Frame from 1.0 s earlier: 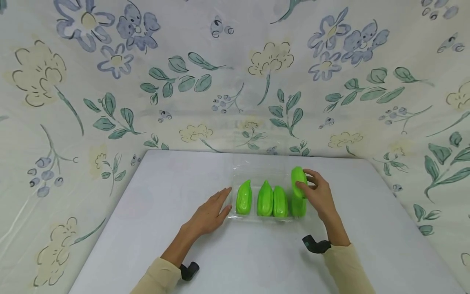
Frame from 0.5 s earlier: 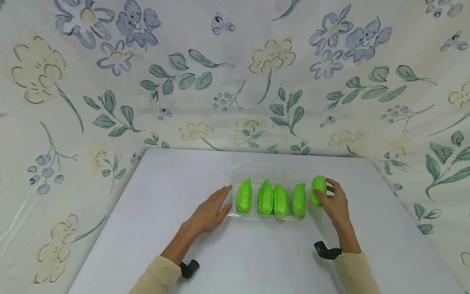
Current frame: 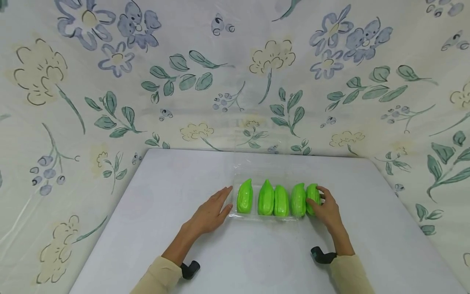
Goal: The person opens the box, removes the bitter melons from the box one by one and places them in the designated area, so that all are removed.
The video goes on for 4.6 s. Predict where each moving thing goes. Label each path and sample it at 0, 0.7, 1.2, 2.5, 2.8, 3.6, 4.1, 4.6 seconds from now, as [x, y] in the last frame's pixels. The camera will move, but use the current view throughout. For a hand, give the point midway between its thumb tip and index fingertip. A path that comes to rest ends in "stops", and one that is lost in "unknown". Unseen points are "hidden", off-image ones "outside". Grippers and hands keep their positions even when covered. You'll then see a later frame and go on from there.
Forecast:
green bitter melon: [245, 198] [245, 198] [245, 198] [245, 198] [244, 196] [245, 190] [257, 182] [286, 174]
right hand: [308, 193] [312, 184] [288, 175] [239, 188] [236, 193] [238, 189] [250, 180] [282, 169]

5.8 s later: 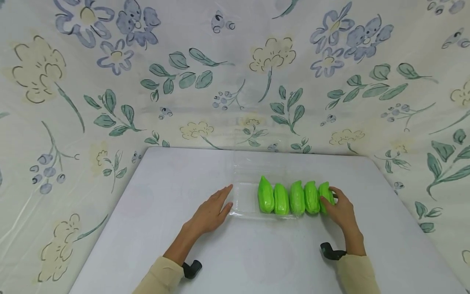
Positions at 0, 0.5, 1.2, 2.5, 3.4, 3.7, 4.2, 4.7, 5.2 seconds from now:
green bitter melon: [266, 196] [266, 196] [266, 196] [263, 195] [259, 188] [270, 180] [300, 178] [337, 188] [337, 198]
right hand: [322, 193] [322, 189] [316, 179] [253, 185] [252, 184] [263, 176] [296, 172] [334, 178] [333, 190]

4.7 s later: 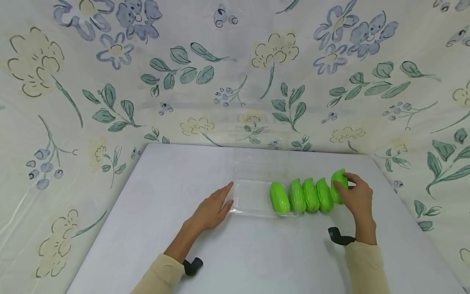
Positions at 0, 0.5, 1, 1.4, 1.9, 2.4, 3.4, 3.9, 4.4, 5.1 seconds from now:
green bitter melon: [339, 186] [338, 197] stops
green bitter melon: [280, 198] [280, 198] [280, 198] [280, 198] [280, 198] [280, 198] [278, 198] [273, 193] [284, 178] [326, 175]
right hand: [336, 177] [334, 189] [334, 189] [337, 183] [315, 171] [286, 176] [267, 191] [265, 190] [277, 176] [322, 171]

